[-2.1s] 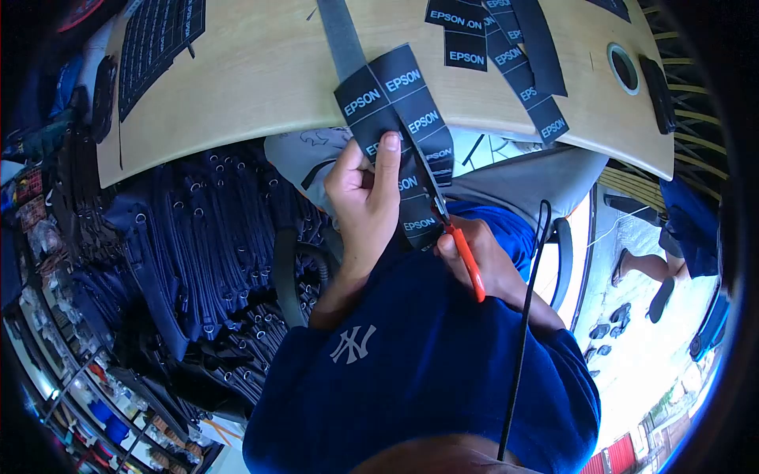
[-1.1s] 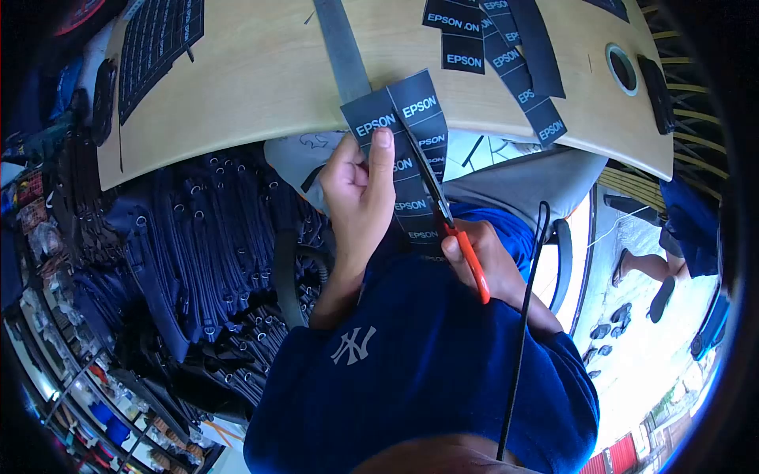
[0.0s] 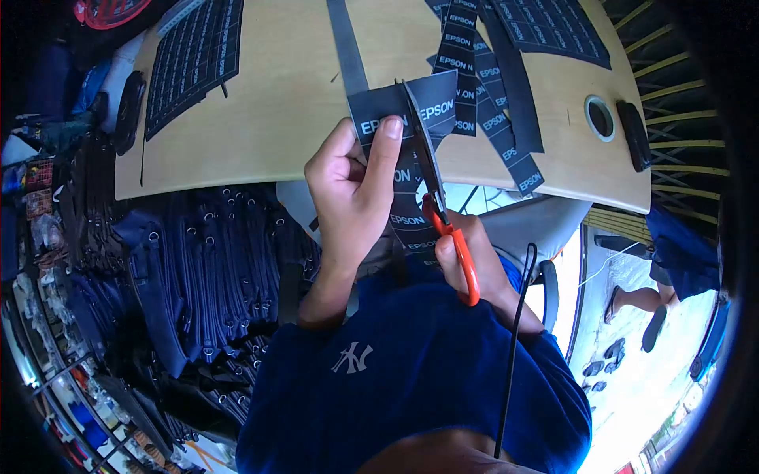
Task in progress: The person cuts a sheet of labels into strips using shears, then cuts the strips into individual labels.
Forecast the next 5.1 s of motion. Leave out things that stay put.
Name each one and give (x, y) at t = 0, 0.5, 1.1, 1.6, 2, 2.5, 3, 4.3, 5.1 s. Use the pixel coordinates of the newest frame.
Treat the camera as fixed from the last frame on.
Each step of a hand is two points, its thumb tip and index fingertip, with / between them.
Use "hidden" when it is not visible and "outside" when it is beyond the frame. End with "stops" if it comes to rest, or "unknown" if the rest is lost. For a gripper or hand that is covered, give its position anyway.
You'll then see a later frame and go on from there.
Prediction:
orange-handled shears: (440, 213) (443, 58) (533, 48) (578, 106) (582, 100) (577, 83) (617, 91) (600, 117) (610, 118)
black EPSON label strip: (403, 184) (357, 61) (358, 79) (390, 64) stops
black EPSON label strip: (436, 116) (442, 153) (466, 99) (472, 100) (437, 63) stops
black EPSON label strip: (517, 89) (517, 89) (517, 89) (517, 89) (517, 89) (517, 89) (517, 89) (500, 115) (484, 140)
black EPSON label strip: (509, 152) (509, 152) (509, 152) (509, 152) (476, 101) (460, 100) stops
left hand: (394, 123)/(387, 155) outside/(347, 9) (356, 21)/(333, 6) (502, 118)/(451, 47) (546, 142)/(543, 98) (601, 253)/(616, 191) (595, 242)/(607, 188) (491, 107)/(500, 100) (449, 146)/(395, 64)
right hand: (426, 242)/(432, 241) (429, 67)/(431, 124) (507, 59)/(525, 79) (570, 123)/(584, 125) (588, 120)/(583, 129) (617, 108)/(560, 102) (635, 118)/(602, 108) (573, 138)/(577, 118) (559, 145)/(579, 138)

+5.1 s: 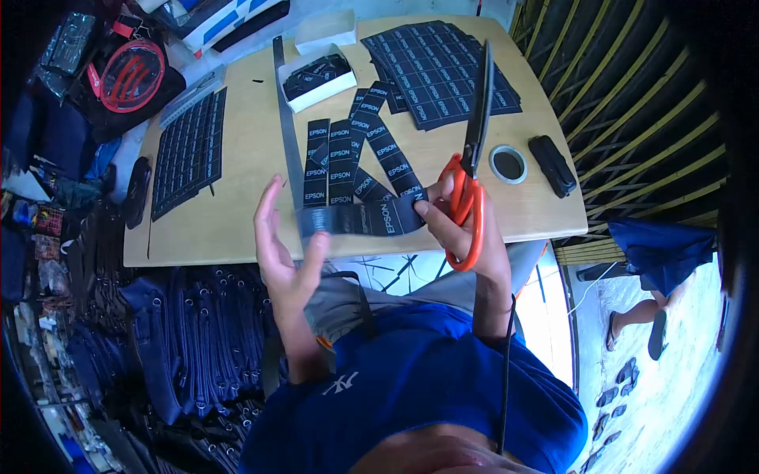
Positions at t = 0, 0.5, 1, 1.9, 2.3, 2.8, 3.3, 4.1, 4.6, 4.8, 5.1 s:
orange-handled shears: (467, 168) (468, 187) (451, 275) (438, 263) (438, 261) (433, 258) (429, 252) (444, 236) (481, 213) (468, 225) (454, 264)
black EPSON label strip: (365, 219) (388, 216) (371, 195) (378, 199) (375, 201) (371, 197) (369, 190) (376, 199) (405, 229) (392, 226) (368, 194)
single black EPSON label: hidden hidden (402, 175) (430, 185) (408, 185) stops
single black EPSON label: hidden hidden hidden hidden hidden hidden (418, 180) (403, 154) stops
single black EPSON label: hidden hidden hidden hidden hidden hidden hidden hidden (446, 217) (438, 207) (415, 172)
left hand: (324, 230)/(287, 186) (390, 227)/(385, 223) (371, 193)/(371, 189) (399, 193)/(396, 192) (401, 197)/(397, 196) (395, 186)/(395, 189) (392, 177)/(393, 179) (397, 187)/(396, 189) (409, 229)/(408, 226) (402, 219)/(400, 215) (380, 188)/(379, 188)
right hand: (420, 208)/(441, 196) (425, 213)/(445, 194) (440, 288)/(443, 287) (446, 291)/(433, 291) (444, 284)/(434, 290) (427, 278)/(431, 287) (423, 270)/(428, 282) (433, 259)/(429, 261) (445, 229)/(452, 223) (449, 246)/(448, 241) (452, 302)/(445, 293)

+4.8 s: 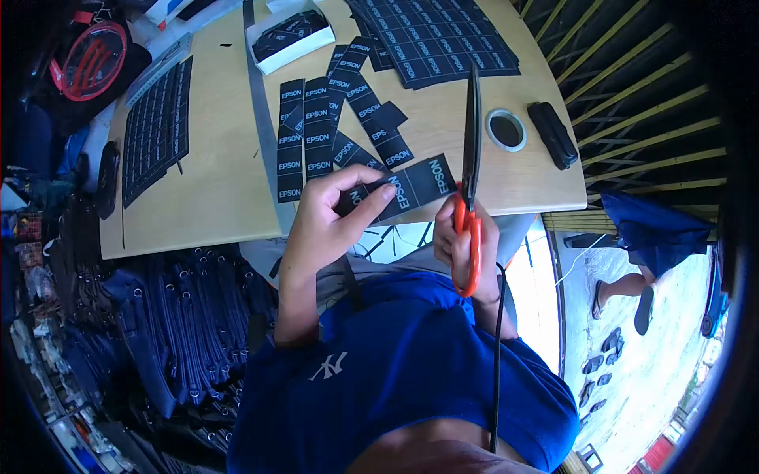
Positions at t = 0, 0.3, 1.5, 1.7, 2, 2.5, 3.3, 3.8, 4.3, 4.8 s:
orange-handled shears: (467, 199) (450, 240) (429, 244) (429, 243) (428, 244) (441, 224) (457, 224) (436, 258) (433, 248) (432, 248)
black EPSON label strip: (379, 199) (350, 164) (363, 181) (361, 179) (361, 174) (351, 168) (379, 182) (367, 173) (373, 189) (372, 186)
single black EPSON label: (432, 178) (405, 137) (427, 161) (422, 159) (425, 156) (461, 150) stops
left hand: (391, 192)/(388, 187) (365, 156)/(363, 157) (387, 175)/(381, 170) (384, 173)/(381, 170) (386, 169)/(382, 162) (373, 165)/(372, 161) (377, 186)/(376, 183) (378, 168)/(375, 166) (390, 187)/(386, 182) (389, 186)/(385, 180)
right hand: (446, 224)/(443, 216) (448, 287)/(438, 271) (436, 283)/(424, 275) (422, 273)/(423, 274) (418, 267)/(423, 274) (426, 252)/(429, 256) (450, 270)/(440, 246) (440, 306)/(430, 283) (441, 297)/(429, 277) (437, 292)/(428, 275)

